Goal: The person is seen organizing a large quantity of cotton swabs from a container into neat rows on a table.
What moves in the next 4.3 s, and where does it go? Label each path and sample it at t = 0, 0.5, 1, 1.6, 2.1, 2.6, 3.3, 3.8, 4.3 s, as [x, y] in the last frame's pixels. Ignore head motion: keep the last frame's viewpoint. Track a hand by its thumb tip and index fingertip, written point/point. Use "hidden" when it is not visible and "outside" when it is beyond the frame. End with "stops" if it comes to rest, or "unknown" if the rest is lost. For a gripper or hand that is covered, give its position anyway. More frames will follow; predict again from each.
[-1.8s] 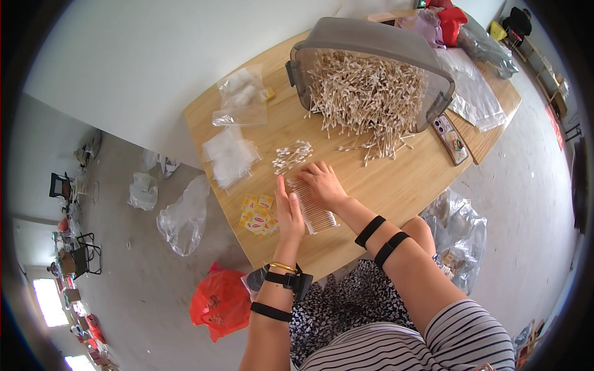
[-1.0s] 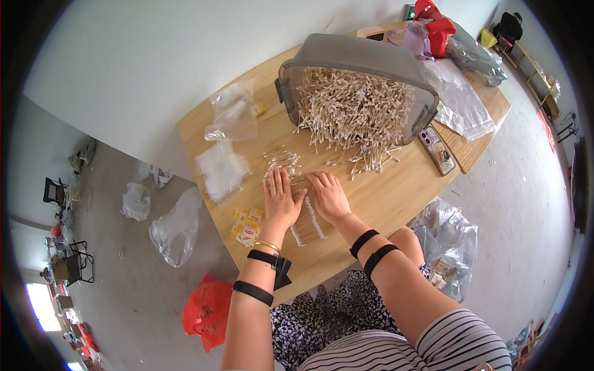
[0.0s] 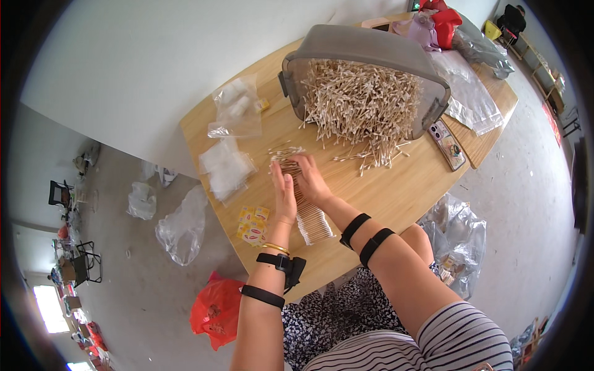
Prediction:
left hand: [285, 174]/[272, 161] [319, 198]/[293, 172] [322, 209]/[294, 181] [313, 203]/[292, 174] [313, 205]/[294, 174] [318, 187]/[291, 163] unknown
right hand: [301, 173]/[292, 157] [332, 196]/[333, 176] [328, 201]/[334, 175] stops

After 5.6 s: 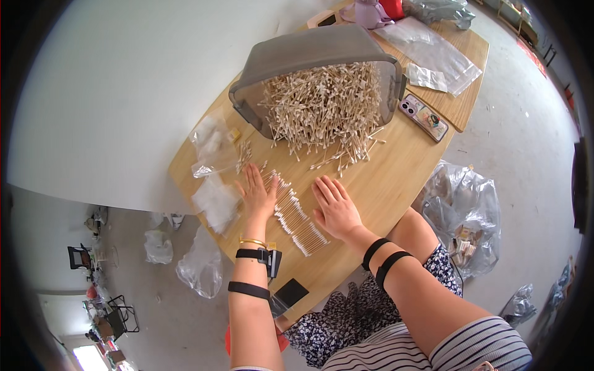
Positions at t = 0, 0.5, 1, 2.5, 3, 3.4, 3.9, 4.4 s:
right hand: [315, 211]/[316, 184] [314, 211]/[315, 185] [288, 182]/[284, 166] [311, 207]/[311, 181] [315, 201]/[310, 180] [287, 194]/[280, 174] [267, 169]/[264, 155] [326, 216]/[317, 201]

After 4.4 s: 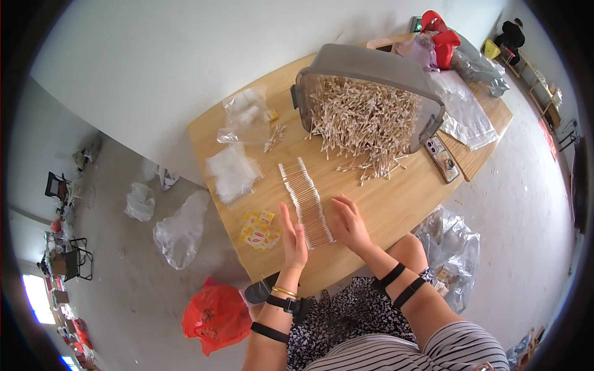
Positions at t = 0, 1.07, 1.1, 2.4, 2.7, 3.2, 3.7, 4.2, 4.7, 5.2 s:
small bunch of loose cotton swabs: [275, 138] [276, 140] [278, 141] [292, 144] [288, 145] [290, 146] [291, 155] [289, 146] [292, 148] [291, 151]
left hand: [295, 222]/[280, 203] [269, 138]/[269, 138] [270, 139]/[271, 140] [297, 150]/[285, 136] [284, 145]/[280, 138] [303, 155]/[281, 136] [291, 163]/[281, 148] [300, 151]/[278, 136] [301, 158]/[283, 137] [303, 161]/[284, 141]
right hand: [338, 217]/[335, 201] [342, 218]/[345, 203] stops

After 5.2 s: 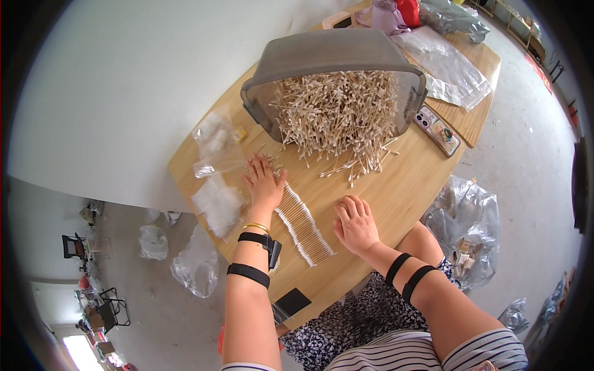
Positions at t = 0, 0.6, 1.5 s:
left hand: [285, 171]/[262, 155] [279, 160]/[253, 145] [284, 164]/[258, 151]

